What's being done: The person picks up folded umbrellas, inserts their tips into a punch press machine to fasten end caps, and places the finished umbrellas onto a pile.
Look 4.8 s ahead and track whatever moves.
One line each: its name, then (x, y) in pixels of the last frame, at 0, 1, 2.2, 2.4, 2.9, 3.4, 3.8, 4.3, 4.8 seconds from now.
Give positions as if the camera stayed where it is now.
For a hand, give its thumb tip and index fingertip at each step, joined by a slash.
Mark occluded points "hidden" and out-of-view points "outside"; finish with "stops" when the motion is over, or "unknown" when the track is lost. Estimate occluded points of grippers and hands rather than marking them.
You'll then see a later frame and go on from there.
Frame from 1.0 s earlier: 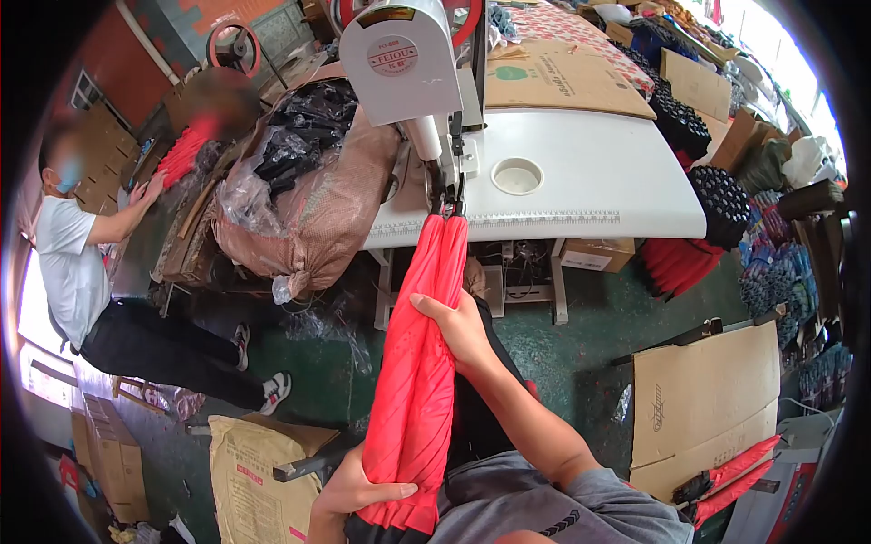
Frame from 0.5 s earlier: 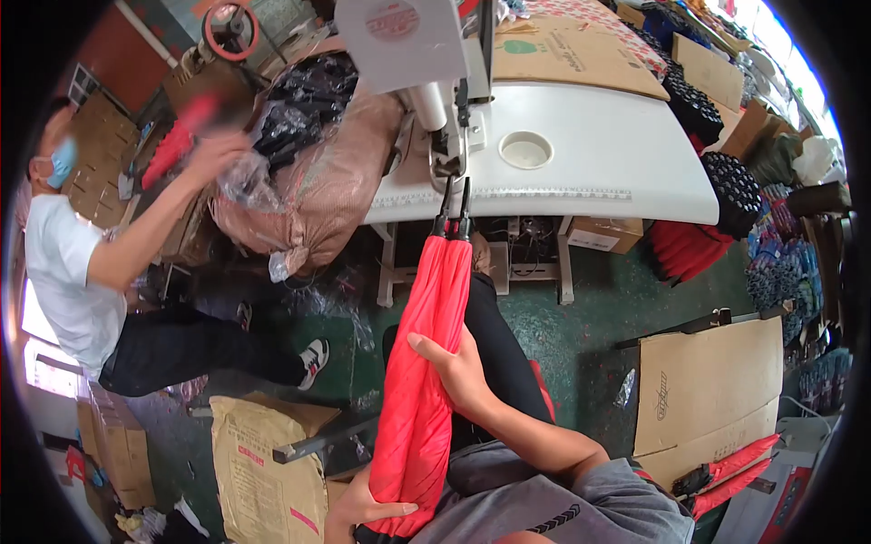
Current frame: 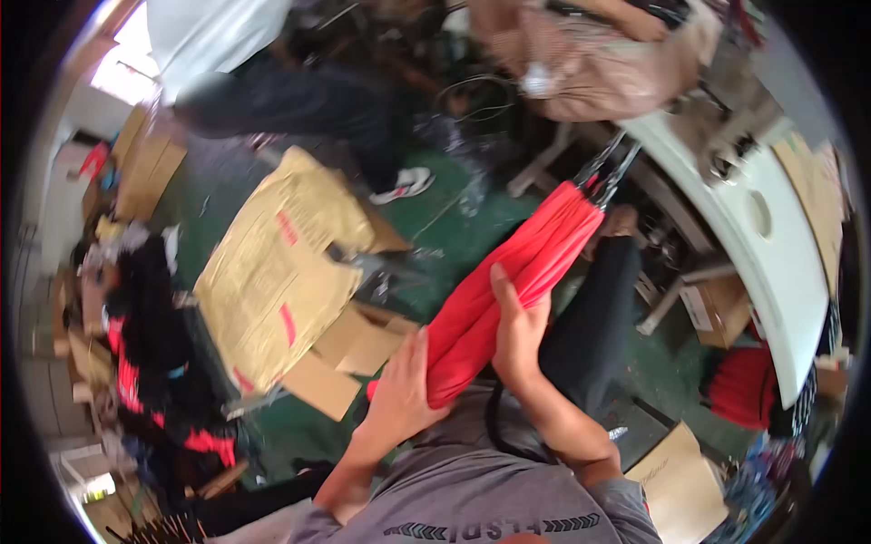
pair of folded red umbrellas: (501, 296) (237, 303) (239, 301) (233, 310) (228, 291) hidden hidden hidden hidden
left hand: (452, 400)/(419, 328) (252, 312)/(240, 309) (274, 322)/(244, 330) (269, 337)/(248, 344) (327, 262)/(326, 247) (591, 272)/(599, 267) (558, 282)/(562, 289) (567, 289)/(574, 294) (560, 284)/(563, 291)
right hand: (495, 269)/(511, 254) (512, 292)/(504, 291) (532, 289)/(524, 288) (536, 292)/(528, 290) (531, 303)/(526, 298) (627, 334)/(636, 328) (639, 393)/(644, 385) (685, 477)/(689, 500) (674, 472)/(669, 512)

